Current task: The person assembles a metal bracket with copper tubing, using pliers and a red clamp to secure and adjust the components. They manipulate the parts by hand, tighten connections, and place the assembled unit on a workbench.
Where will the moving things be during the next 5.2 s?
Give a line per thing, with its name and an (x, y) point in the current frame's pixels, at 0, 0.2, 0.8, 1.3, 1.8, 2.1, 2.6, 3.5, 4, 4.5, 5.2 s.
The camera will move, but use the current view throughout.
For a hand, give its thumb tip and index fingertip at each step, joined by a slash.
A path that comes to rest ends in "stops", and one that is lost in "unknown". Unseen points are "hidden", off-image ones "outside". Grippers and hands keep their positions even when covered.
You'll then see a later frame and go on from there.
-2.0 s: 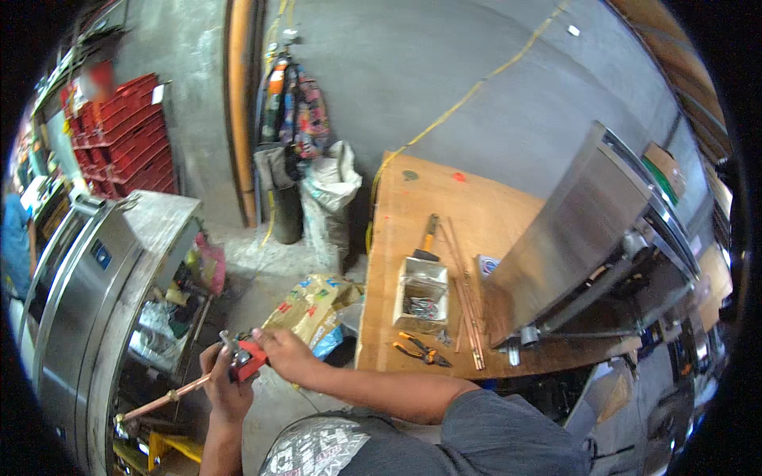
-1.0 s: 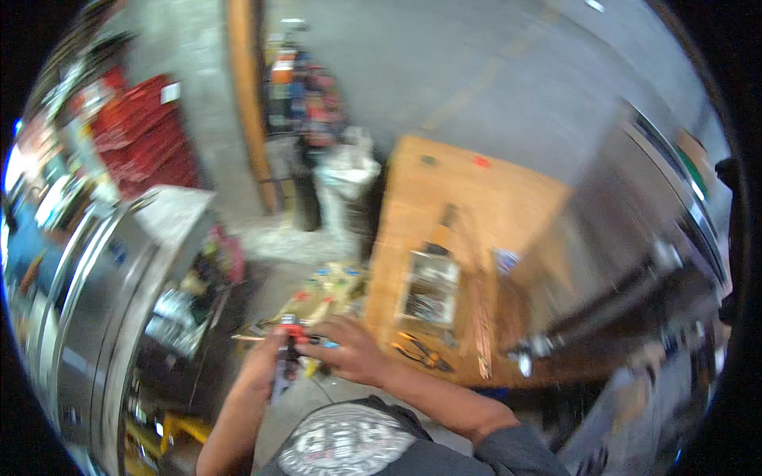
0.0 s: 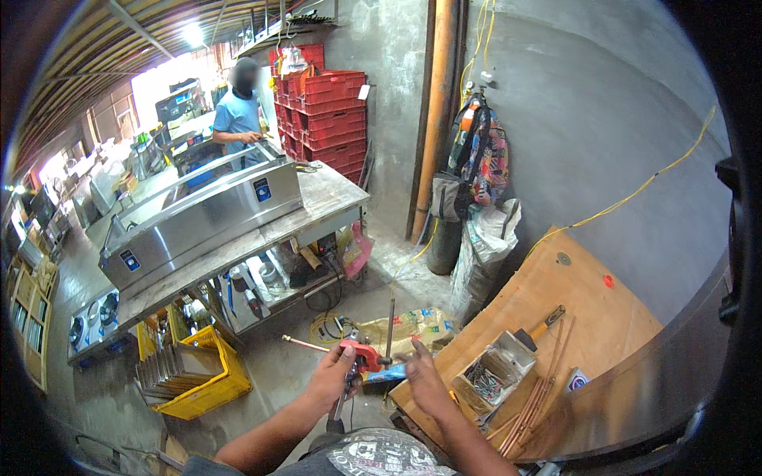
red flaring clamp with T-handle: (364, 356) (377, 362) (390, 352) (396, 353) (395, 355) (376, 341) (408, 359) (439, 373) (439, 403) (513, 406) (523, 390)
steel flaring bar with holes: (346, 378) (359, 381) (367, 369) (368, 369) (369, 369) (360, 362) (380, 376) (359, 376) (375, 383) (334, 405) (377, 390)
copper tube with brass nuts: (312, 345) (320, 348) (325, 333) (324, 332) (326, 328) (315, 334) (340, 334) (360, 375) (380, 372) (387, 361) (394, 348)
left hand: (350, 346)/(361, 348) (366, 353)/(374, 354) (373, 341)/(381, 341) (373, 343)/(378, 339) (377, 347)/(377, 337) (357, 333)/(366, 334) (399, 362)/(391, 336) (344, 342)/(372, 354) (369, 346)/(392, 360) (346, 394)/(348, 395) (386, 384)/(391, 376)
right hand: (403, 365)/(394, 357) (413, 375)/(394, 364) (437, 361)/(418, 341) (433, 364)/(416, 331) (429, 346)/(431, 315) (401, 369)/(402, 348) (411, 373)/(415, 356) (449, 381)/(450, 373) (443, 410)/(447, 403) (517, 414)/(518, 410) (510, 408)/(519, 401)

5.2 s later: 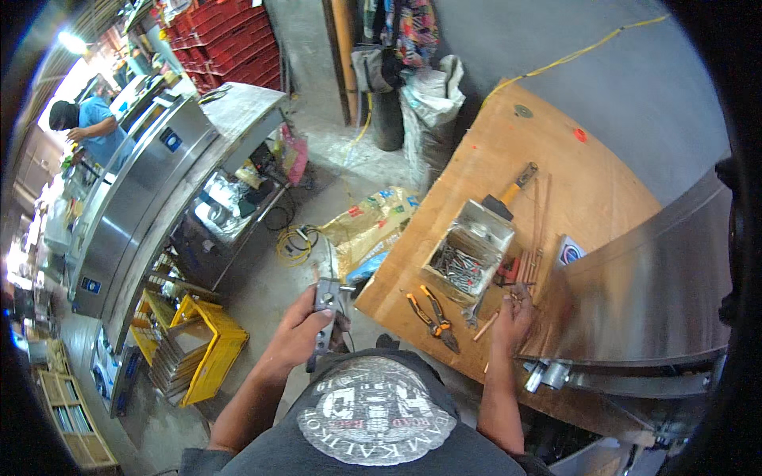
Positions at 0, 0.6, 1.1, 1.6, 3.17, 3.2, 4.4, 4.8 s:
steel flaring bar with holes: (324, 319) (333, 312) (356, 304) (366, 278) (332, 307) (327, 307) (331, 297) (351, 278)
left hand: (331, 309)/(337, 295) (338, 288)/(354, 288) (358, 279)/(368, 284) (357, 239)/(371, 248) (330, 270)/(348, 272) (329, 269)/(346, 270) (319, 254)/(344, 250) (356, 271)/(362, 259)
right hand: (498, 294)/(506, 285) (380, 318)/(386, 284) (377, 278)/(380, 277) (378, 213)/(387, 230) (349, 266)/(355, 266) (347, 283)/(351, 272) (389, 313)/(376, 307) (416, 286)/(411, 207)

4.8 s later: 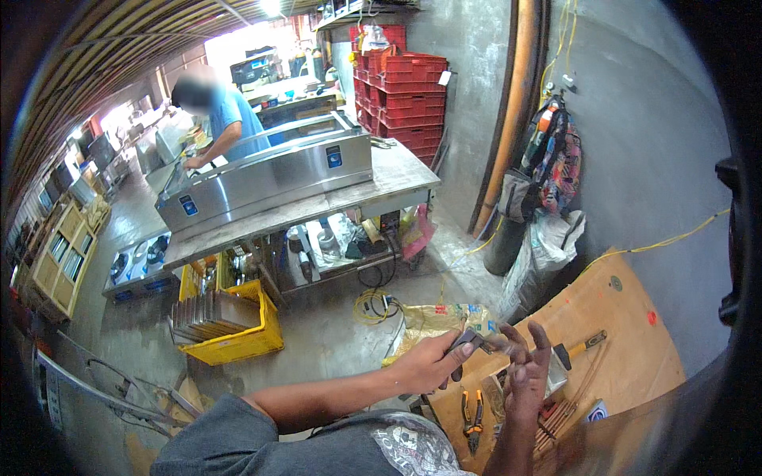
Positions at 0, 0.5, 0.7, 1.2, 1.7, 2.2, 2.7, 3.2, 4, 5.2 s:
steel flaring bar with holes: (460, 351) (463, 352) (458, 349) (458, 357) (448, 354) (465, 367) (446, 391) (440, 391) (426, 414) (412, 427)
copper tube with brass nuts: hidden (458, 323) (454, 321) (452, 318) (452, 320) (444, 324) (433, 388) (429, 396) (423, 409) (371, 385)
left hand: (471, 346)/(470, 343) (469, 349)/(464, 353) (466, 344)/(458, 350) (463, 357)/(451, 353) (456, 353)/(447, 356) (472, 377)/(466, 364) (434, 403)/(428, 395) (434, 396)/(432, 393) (407, 413)/(420, 409) (402, 441)/(400, 418)
right hand: (515, 369)/(530, 321) (510, 356)/(518, 312) (492, 360)/(507, 333) (486, 358)/(480, 348) (485, 374)/(501, 351) (443, 385)/(474, 355) (433, 405)/(446, 386) (427, 406)/(434, 385) (451, 408)/(435, 391) (430, 408)/(419, 397)

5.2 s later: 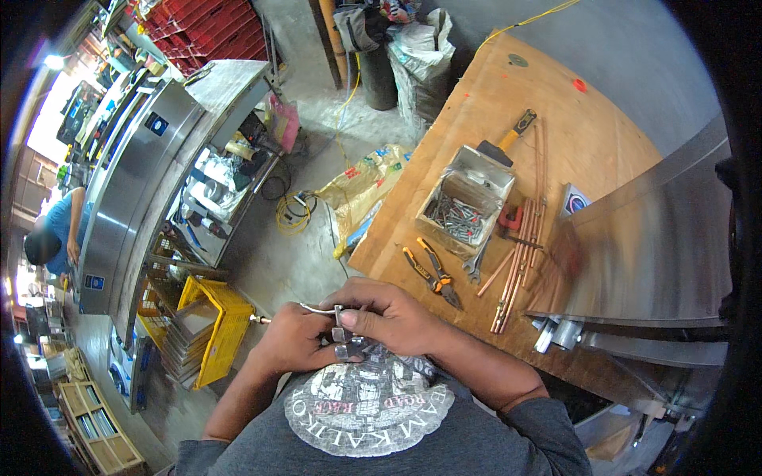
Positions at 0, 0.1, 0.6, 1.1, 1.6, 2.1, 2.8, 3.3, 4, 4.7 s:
steel flaring bar with holes: (349, 343) (349, 342) (357, 355) (353, 349) (358, 347) (368, 338) (364, 349) (359, 354) (366, 340) (317, 277)
copper tube with brass nuts: (280, 322) (279, 315) (282, 315) (278, 312) (281, 310) (284, 309) (281, 307) (281, 308) (273, 313) (253, 250)
left hand: (355, 360)/(338, 333) (358, 356)/(344, 327) (346, 359)/(346, 339) (343, 360)/(341, 335) (337, 388)/(350, 342) (344, 385)/(361, 343) (340, 386)/(353, 350) (347, 385)/(354, 348) (354, 373)/(352, 332) (335, 279)/(316, 255)
right hand: (341, 318)/(327, 309) (343, 324)/(324, 317) (356, 353)/(342, 357) (346, 339)/(337, 330) (359, 341)/(336, 339) (361, 342)/(341, 328) (360, 359)/(339, 347) (358, 343)/(346, 326) (369, 339)/(360, 332) (317, 236)/(318, 207)

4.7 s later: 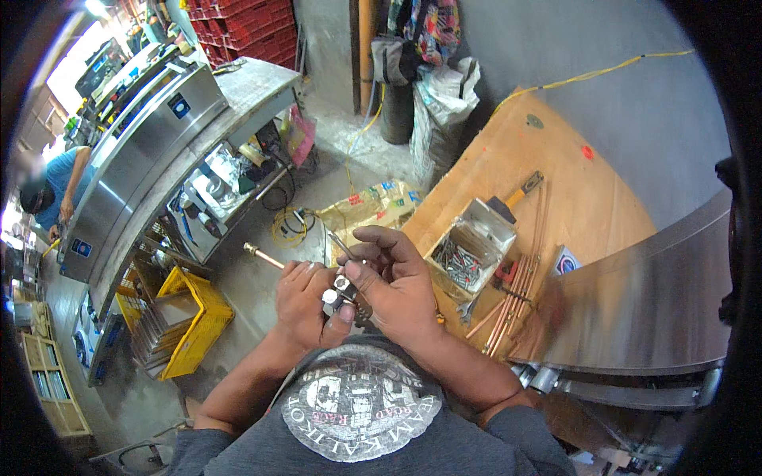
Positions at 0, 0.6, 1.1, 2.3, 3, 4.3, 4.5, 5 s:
steel flaring bar with holes: (342, 301) (330, 305) (336, 315) (336, 321) (320, 337) (330, 313) (329, 313) (302, 314)
copper tube with brass nuts: (280, 264) (330, 291) (338, 306) (340, 304) (309, 284) (301, 302) (298, 303) (278, 303)
left hand: (358, 306)/(339, 280) (310, 256)/(338, 277) (318, 276)/(351, 287) (317, 293)/(325, 276) (296, 323)/(321, 254) (340, 316)/(345, 290) (340, 315)/(342, 298) (311, 310)/(317, 296)
right hand: (351, 264)/(356, 237) (366, 293)/(360, 292) (369, 275)/(366, 247) (337, 263)/(338, 244) (326, 298)/(321, 281) (374, 289)/(360, 266) (368, 291)/(348, 256) (343, 290)/(329, 271)

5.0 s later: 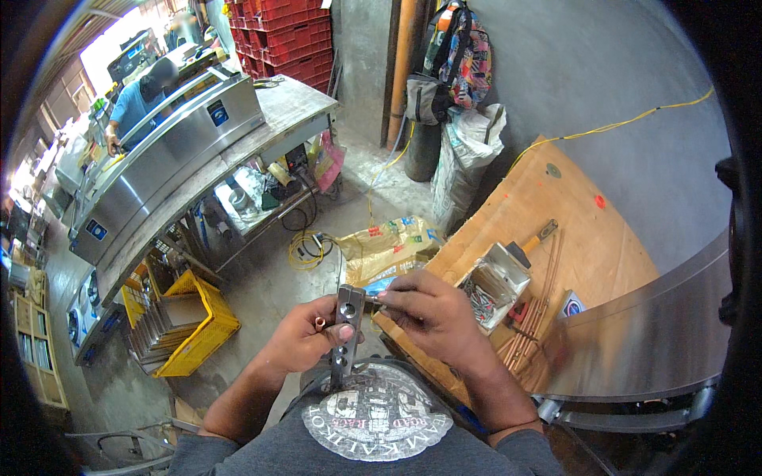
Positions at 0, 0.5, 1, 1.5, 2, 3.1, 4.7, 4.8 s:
steel flaring bar with holes: (345, 333) (305, 319) (282, 296) (264, 269) (263, 263) (252, 277) (260, 283) (261, 283)
copper tube with brass nuts: (320, 321) (291, 308) (267, 293) (249, 256) (253, 257) (237, 268) (241, 274) (243, 273)
left hand: (353, 330)/(357, 318) (314, 317)/(321, 298) (279, 297)/(290, 285) (266, 265)/(276, 257) (263, 263)/(275, 248) (247, 273)/(257, 262) (259, 280)/(271, 265) (265, 276)/(274, 263)
right hand: (388, 315)/(380, 296) (346, 287)/(341, 277) (313, 271)/(310, 294) (301, 297)/(282, 270) (299, 289)/(290, 257) (284, 293)/(278, 266) (281, 275)/(284, 253) (284, 261)/(285, 254)

